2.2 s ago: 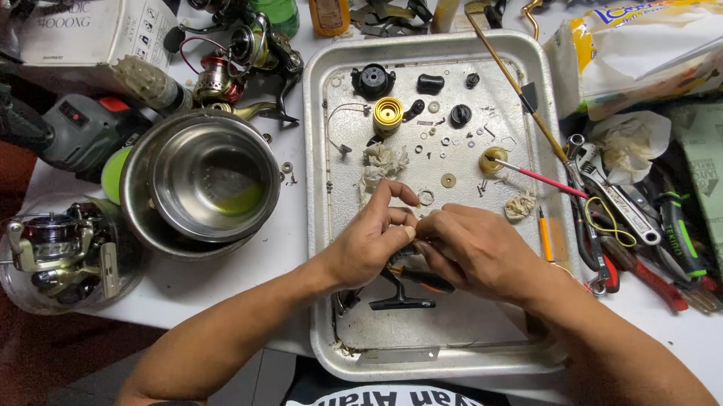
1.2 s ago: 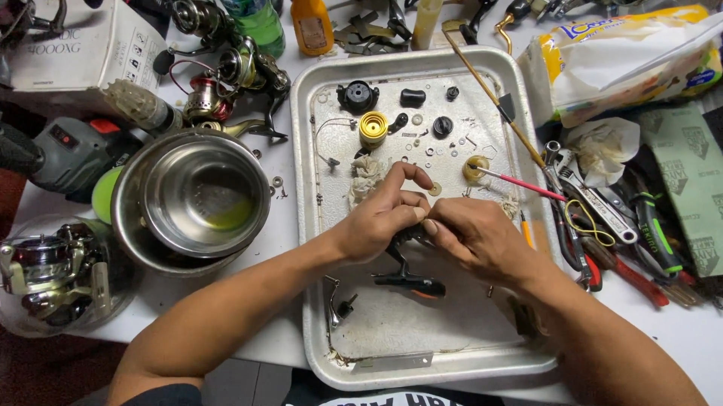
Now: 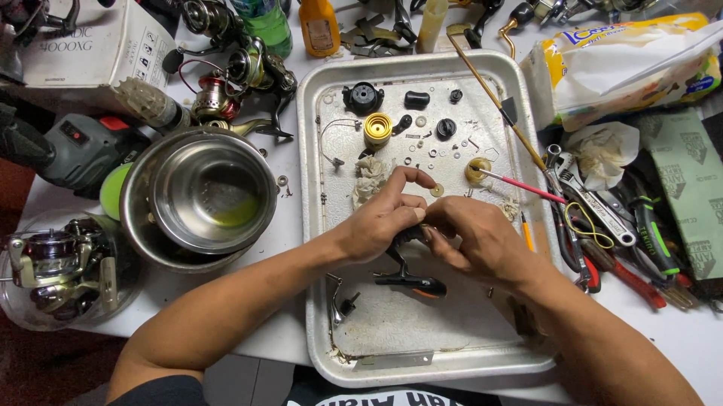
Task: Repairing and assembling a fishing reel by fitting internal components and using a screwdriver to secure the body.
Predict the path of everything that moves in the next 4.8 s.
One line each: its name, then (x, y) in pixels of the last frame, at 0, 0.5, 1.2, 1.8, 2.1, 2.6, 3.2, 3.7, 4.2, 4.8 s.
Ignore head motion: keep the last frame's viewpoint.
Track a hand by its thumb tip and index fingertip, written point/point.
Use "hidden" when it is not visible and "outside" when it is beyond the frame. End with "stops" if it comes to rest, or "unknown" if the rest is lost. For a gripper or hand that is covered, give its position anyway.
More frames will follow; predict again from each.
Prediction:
left hand: (424, 218)/(440, 189) (426, 215)/(442, 183) (423, 214)/(442, 181) (425, 222)/(443, 189) (426, 224)/(445, 194) (430, 236)/(434, 206) (433, 243)/(430, 208) (427, 237)/(435, 210) (433, 240)/(433, 207) (434, 234)/(438, 204)
right hand: (428, 231)/(422, 220) (429, 224)/(424, 222) (429, 231)/(428, 225) (429, 235)/(429, 234) (430, 229)/(436, 236) (434, 225)/(436, 230) (438, 224)/(440, 222) (438, 220)/(438, 213) (427, 232)/(425, 210) (429, 228)/(434, 201)

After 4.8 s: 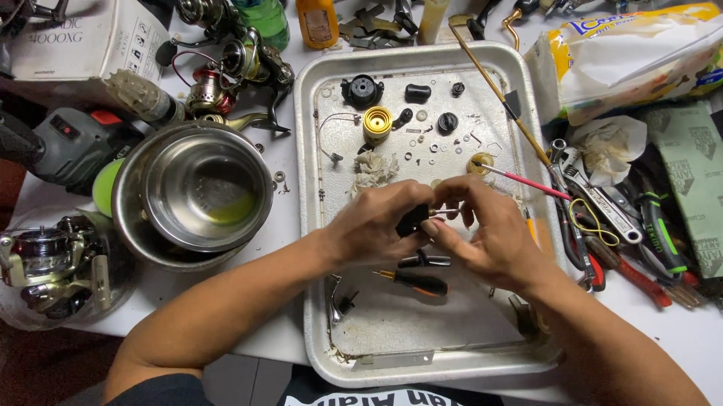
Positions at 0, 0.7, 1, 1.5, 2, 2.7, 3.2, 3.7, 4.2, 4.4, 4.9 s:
left hand: (436, 232)/(439, 201) (426, 239)/(427, 207) (428, 239)/(427, 206) (427, 239)/(427, 208) (425, 237)/(424, 203) (428, 239)/(426, 206) (426, 242)/(426, 208) (427, 240)/(423, 205) stops
right hand: (431, 225)/(435, 198) (439, 212)/(439, 224) (439, 211)/(439, 228) (438, 212)/(442, 229) (433, 220)/(436, 213) (440, 210)/(444, 232) (438, 210)/(445, 232) (437, 212)/(434, 212) (433, 217)/(438, 224) (439, 208)/(443, 233) (433, 218)/(437, 213)

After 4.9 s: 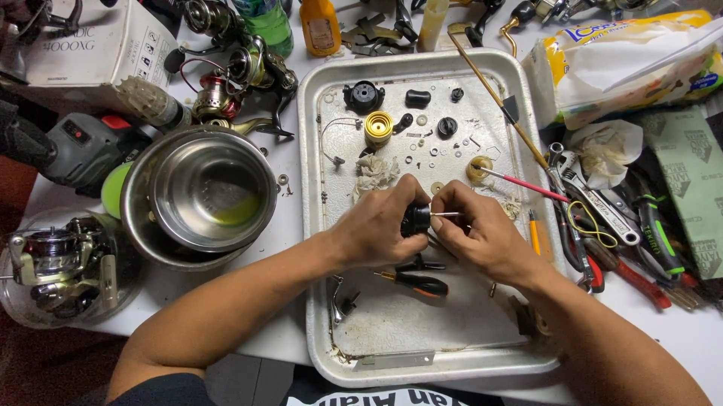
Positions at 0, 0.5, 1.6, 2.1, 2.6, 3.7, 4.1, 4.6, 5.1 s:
black fishing reel body: (411, 221) (412, 225) (411, 224) (410, 224) (411, 226) (406, 220) (406, 216) (405, 213) (392, 201)
round black clutch housing: (424, 215) (425, 220) (424, 218) (424, 219) (425, 222) (422, 217) (425, 212) (435, 207) (492, 175)
left hand: (426, 237)/(421, 206) (428, 240)/(423, 210) (427, 241)/(421, 208) (427, 238)/(423, 205) (425, 240)/(422, 209) (427, 236)/(422, 199) (428, 231)/(430, 156) (426, 226)/(433, 157) (422, 211)/(423, 169)
right hand: (433, 219)/(437, 214) (440, 209)/(439, 229) (434, 219)/(434, 222) (434, 219)/(437, 226) (434, 217)/(438, 230) (432, 223)/(432, 205) (425, 228)/(429, 198) (431, 226)/(437, 194) (512, 177)/(487, 162)

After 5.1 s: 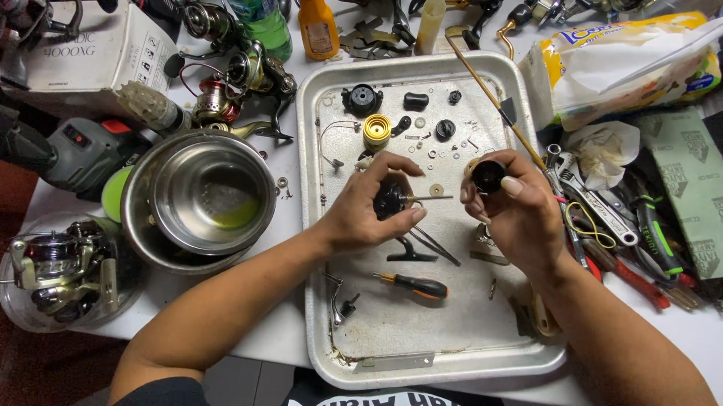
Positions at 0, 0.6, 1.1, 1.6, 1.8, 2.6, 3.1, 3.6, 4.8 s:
black fishing reel body: (390, 203) (402, 235) (403, 232) (398, 229) (398, 229) (398, 229) (397, 243) (406, 245) (392, 232)
round black clutch housing: (488, 176) (460, 211) (458, 210) (440, 221) (433, 219) (414, 190) (421, 196) (426, 200) (434, 209)
left hand: (419, 212)/(420, 171) (435, 239)/(422, 226) (429, 230)/(420, 222) (435, 251)/(440, 189) (435, 240)/(436, 201) (417, 208)/(410, 178) (428, 214)/(415, 185) (427, 216)/(420, 186) (433, 228)/(435, 198)
right hand: (508, 178)/(483, 163) (486, 206)/(441, 212) (481, 206)/(439, 214) (463, 217)/(430, 221) (454, 215)/(421, 227) (426, 220)/(433, 222) (409, 244)/(428, 242) (413, 252)/(432, 237) (443, 228)/(457, 217)

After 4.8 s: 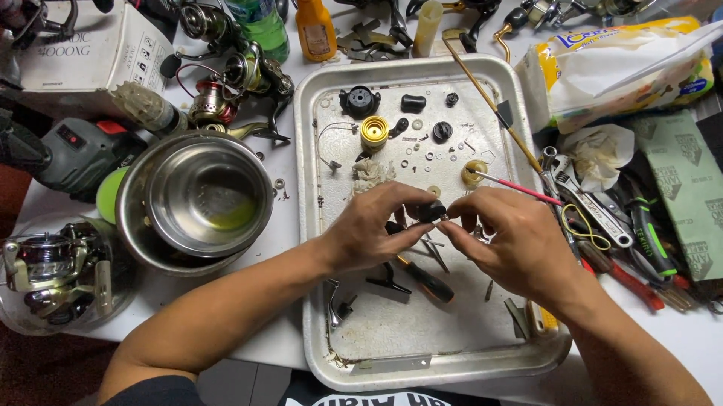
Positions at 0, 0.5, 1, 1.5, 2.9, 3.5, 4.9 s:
round black clutch housing: (432, 211) (430, 207) (433, 203) (437, 205) (434, 212) (442, 223) (445, 250)
left hand: (431, 231)/(432, 201) (430, 228)/(435, 196) (429, 226)/(437, 194) (425, 220)/(443, 197) (427, 226)/(446, 220) (433, 240)/(448, 220) (425, 245)/(451, 216)
right hand: (441, 230)/(455, 219) (462, 216)/(457, 207) (452, 214)/(447, 195) (445, 219)/(453, 204) (441, 220)/(454, 197) (449, 232)/(447, 217) (446, 260)/(451, 243)

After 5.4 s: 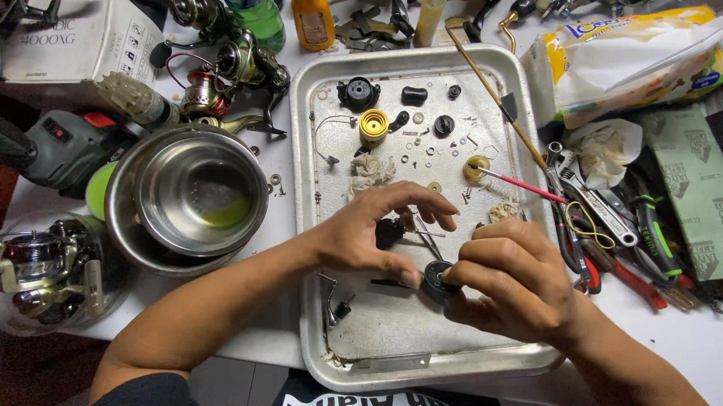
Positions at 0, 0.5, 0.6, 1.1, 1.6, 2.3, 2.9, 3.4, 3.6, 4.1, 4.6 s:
round black clutch housing: (442, 280) (437, 286) (436, 289) (435, 293) (434, 296) (444, 268) (446, 247) (441, 259) (439, 269) (439, 282) (438, 285)
left hand: (420, 281)/(450, 212) (416, 312)/(458, 204) (420, 318)/(464, 209) (414, 311)/(454, 193) (416, 328)/(462, 202) (425, 273)/(430, 242) (435, 250)/(444, 254) (429, 269)/(440, 251) (426, 282)/(440, 259) (420, 285)/(441, 259) (420, 304)/(441, 273)
right hand: (443, 301)/(454, 269) (441, 310)/(444, 279) (441, 313)/(444, 281) (436, 317)/(445, 288) (438, 322)/(442, 289) (444, 272)/(447, 256) (442, 253)/(445, 239) (440, 255)/(441, 243) (437, 275)/(441, 255) (441, 281)/(446, 265) (438, 307)/(448, 276)

